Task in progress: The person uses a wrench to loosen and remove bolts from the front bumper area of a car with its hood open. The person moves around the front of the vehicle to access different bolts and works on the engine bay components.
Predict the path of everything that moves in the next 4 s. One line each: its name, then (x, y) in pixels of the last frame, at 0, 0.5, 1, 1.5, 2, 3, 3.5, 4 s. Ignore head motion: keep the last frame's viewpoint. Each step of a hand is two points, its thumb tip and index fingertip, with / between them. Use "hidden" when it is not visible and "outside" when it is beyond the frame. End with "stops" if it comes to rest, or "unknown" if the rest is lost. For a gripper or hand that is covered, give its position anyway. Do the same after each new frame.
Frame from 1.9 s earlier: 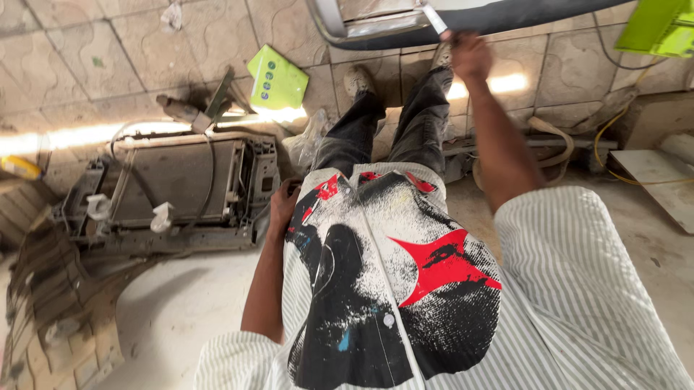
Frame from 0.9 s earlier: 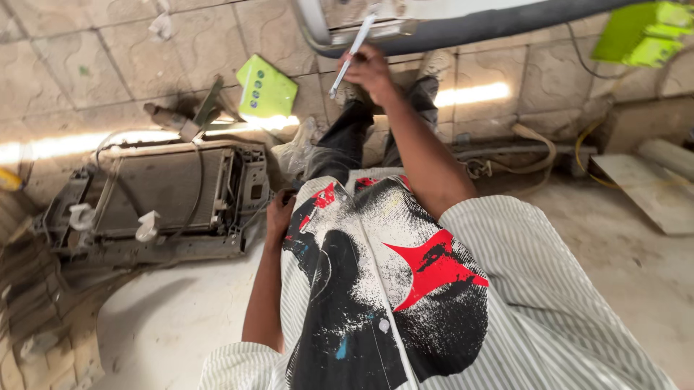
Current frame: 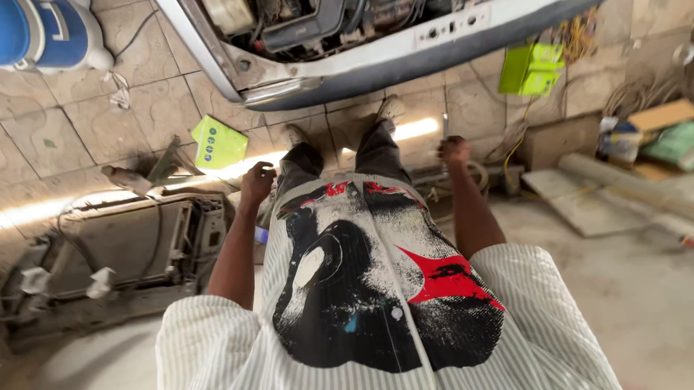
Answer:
silver offset ring wrench: (446, 139) (427, 83) (424, 77) (427, 75) (443, 73) (437, 72) (440, 69) (441, 66)
left hand: (277, 166)/(275, 159) (306, 207)/(304, 202) (317, 214)/(312, 208) (321, 212)/(317, 207) (329, 203)/(324, 198) (330, 197)/(326, 191) stops
right hand: (443, 129)/(441, 134) (419, 73)/(418, 76) (414, 68)/(414, 72) (420, 67)/(422, 70) (437, 67)/(435, 69) (431, 69)/(436, 66) (429, 67)/(437, 68) (431, 62)/(436, 65)

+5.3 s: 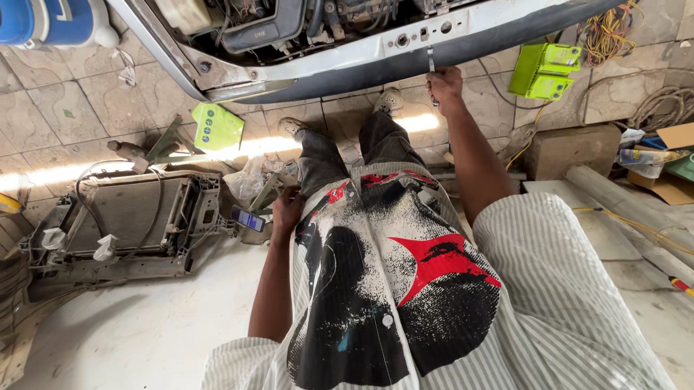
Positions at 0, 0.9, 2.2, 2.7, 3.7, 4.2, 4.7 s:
silver offset ring wrench: (433, 76) (440, 66) (446, 63) (438, 64) (414, 96) (475, 41) outside
right hand: (424, 70)/(424, 74) (428, 62)/(431, 66) (452, 51)/(453, 66) (440, 59)/(444, 53) (418, 98)/(423, 97) (476, 47)/(480, 47) outside

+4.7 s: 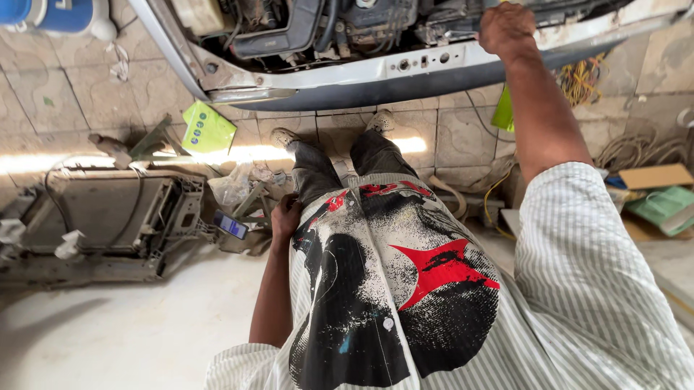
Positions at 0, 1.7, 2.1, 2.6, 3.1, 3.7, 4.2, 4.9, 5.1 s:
silver offset ring wrench: (501, 9) hidden (448, 16) (437, 23) (442, 19) (418, 25) (434, 21) (446, 22) (441, 20)
left hand: (300, 198)/(297, 190) (303, 206)/(300, 200) (301, 202)/(298, 196) (300, 202)/(296, 196) (300, 203)/(297, 196) (300, 198)/(296, 191) (298, 160)/(296, 153) (358, 182)/(356, 178) (370, 205)/(368, 202)

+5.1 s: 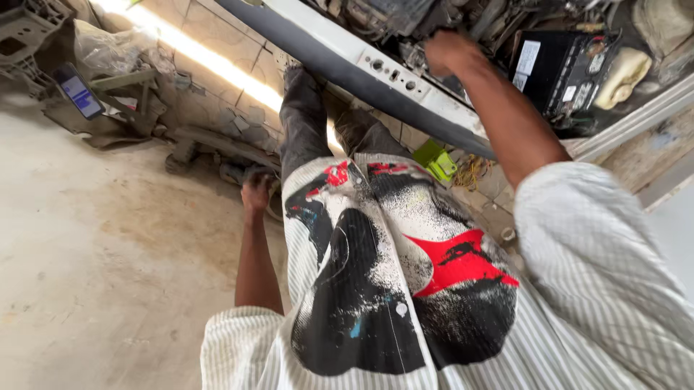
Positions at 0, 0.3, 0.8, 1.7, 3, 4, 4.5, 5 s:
silver offset ring wrench: (427, 52) (450, 76) (451, 72) (411, 40) (463, 69) (451, 61) (459, 73) (472, 78)
left hand: (269, 169)/(268, 165) (277, 172)/(276, 167) (283, 179)/(281, 174) (289, 187)/(287, 181) (289, 188)/(287, 184) (295, 160)/(292, 154) (450, 69)/(448, 34) (439, 71)/(443, 68)
right hand: (443, 66)/(445, 69) (465, 87)/(458, 80) (463, 84)/(461, 80) (414, 44)/(421, 45) (482, 80)/(469, 72) (470, 69)/(464, 66) (465, 75)/(469, 75) (490, 83)/(483, 82)

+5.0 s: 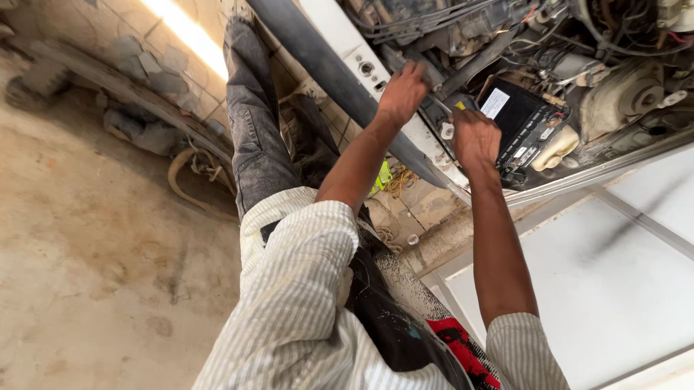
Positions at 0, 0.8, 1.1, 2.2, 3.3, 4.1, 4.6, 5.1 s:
silver offset ring wrench: (447, 109) (456, 116) (446, 115) (437, 102) (463, 107) (444, 126) (449, 122) (439, 103)
left hand: (418, 91)/(422, 89) (421, 102)/(428, 83) (412, 103)/(426, 80) (412, 102)/(423, 85) (412, 102)/(428, 88) (410, 101)/(422, 92) (412, 100)/(422, 90) (414, 106)/(425, 94)
right hand: (462, 121)/(455, 117) (483, 132)/(488, 134) (472, 136)/(476, 138) (442, 105)/(451, 105) (498, 114)/(498, 114) (468, 150)/(470, 148) (470, 140)/(475, 142) (459, 106)/(461, 106)

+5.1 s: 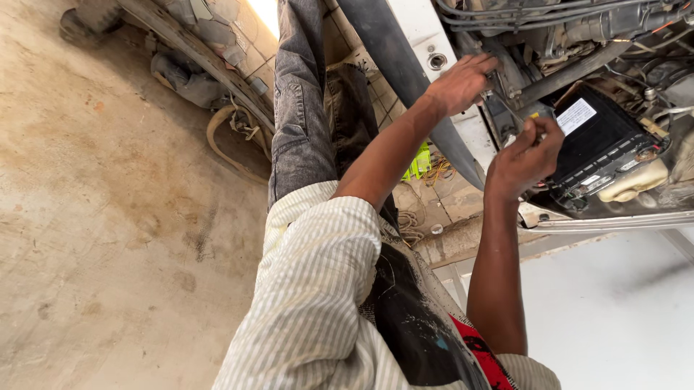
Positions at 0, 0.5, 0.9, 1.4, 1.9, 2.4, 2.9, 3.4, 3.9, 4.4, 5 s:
silver offset ring wrench: (512, 112) (519, 117) (521, 120) (522, 123) (511, 129) (503, 125) (502, 130) (505, 133) (529, 111) (544, 70) (497, 103)
left hand: (477, 102)/(494, 91) (490, 107)/(496, 96) (489, 79)/(493, 74) (486, 91)/(485, 92) (488, 101)/(480, 98) (467, 97)/(478, 96) (464, 99)/(500, 100) (455, 96)/(489, 67) (454, 92)/(492, 63) (452, 94)/(480, 80) (479, 87)/(484, 78)
right hand: (535, 121)/(537, 120) (539, 122)/(542, 129) (533, 128)/(538, 131) (556, 143)/(555, 147) (558, 160)/(538, 161) (555, 148)/(529, 160) (540, 163)/(526, 167) (549, 158)/(525, 156) (578, 107)/(552, 116) (591, 32)/(573, 53) (522, 108)/(491, 117)

